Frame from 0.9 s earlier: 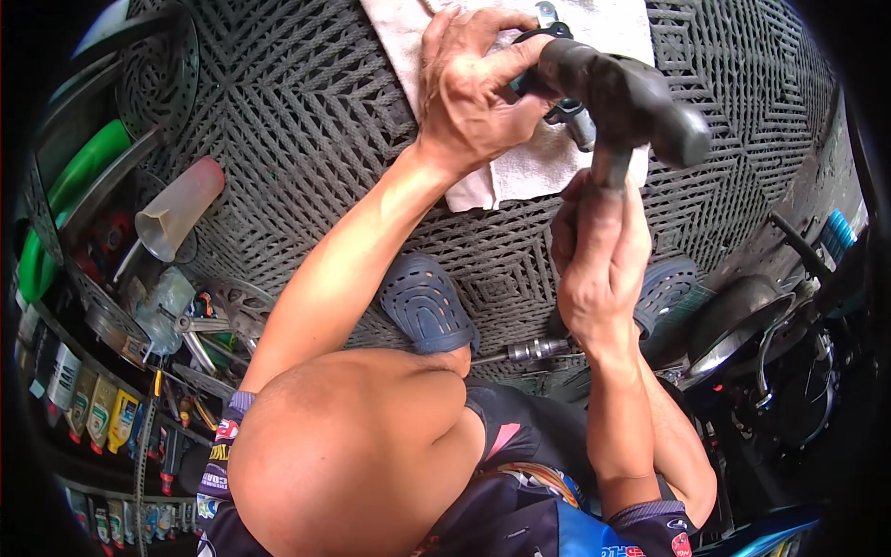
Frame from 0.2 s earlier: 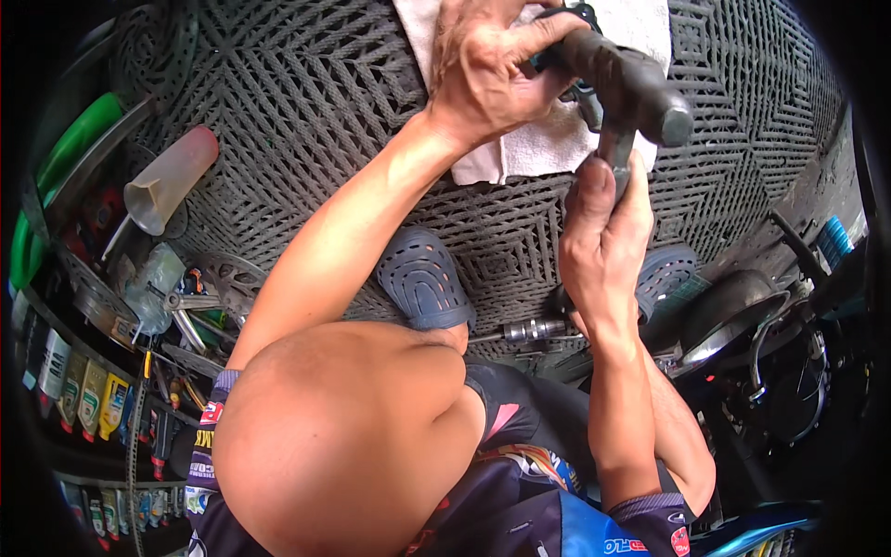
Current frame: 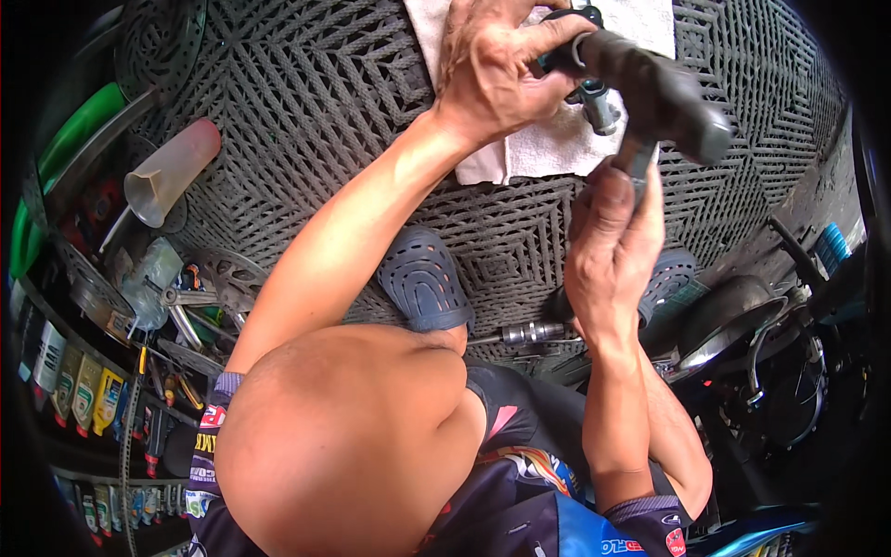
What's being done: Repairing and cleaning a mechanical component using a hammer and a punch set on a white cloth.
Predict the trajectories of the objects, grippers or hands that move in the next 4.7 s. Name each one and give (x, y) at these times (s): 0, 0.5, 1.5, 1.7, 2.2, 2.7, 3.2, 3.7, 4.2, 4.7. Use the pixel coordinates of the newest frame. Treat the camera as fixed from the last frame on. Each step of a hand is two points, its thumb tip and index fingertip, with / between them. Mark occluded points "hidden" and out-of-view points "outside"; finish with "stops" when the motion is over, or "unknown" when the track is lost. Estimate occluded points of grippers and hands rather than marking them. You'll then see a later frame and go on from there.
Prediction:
ball-peen hammer: (640, 139) (625, 115) (635, 114) (672, 126) (633, 118) (726, 137) (706, 144) stops
dark steel socket: (571, 56) (570, 53) (569, 48) (586, 48) (518, 34) (450, 30) (390, 33) (395, 59) (365, 114) (379, 113)
metal water pump housing: (585, 77) (585, 77) (585, 77) (585, 77) (585, 77) (585, 77) (606, 60) (572, 542) hidden hidden
left hand: (572, 70)/(585, 24) (574, 64)/(582, 22) (576, 52)/(579, 16) (582, 51)/(582, 15) (584, 46)/(582, 13) (434, 6)/outside (433, 38)/(394, 9) (418, 66)/(385, 40) (392, 120)/(359, 89) (397, 111)/(364, 86)
right hand: (596, 166)/(596, 161) (594, 148)/(598, 145) (604, 147)/(598, 138) (609, 146)/(610, 137) (604, 150)/(602, 136) (695, 133)/(722, 139) (592, 98)/(598, 95) (716, 301)/(568, 340) outside outside/(405, 526)

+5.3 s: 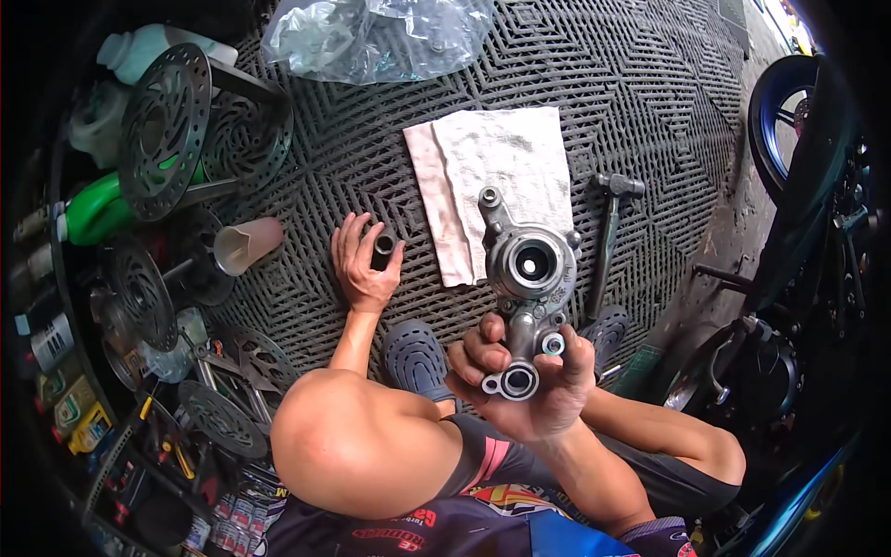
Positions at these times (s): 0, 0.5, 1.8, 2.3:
dark steel socket: (383, 249) (383, 250) (489, 180) (484, 181)
metal water pump housing: (529, 283) (533, 266) (502, 190) (501, 191)
left hand: (399, 243)/(382, 226) (397, 244)/(382, 226) (501, 196)/(496, 168) (492, 197)/(491, 164)
right hand: (592, 326)/(491, 327) (566, 303)/(495, 299) (504, 218)/(519, 185) (503, 220)/(517, 186)

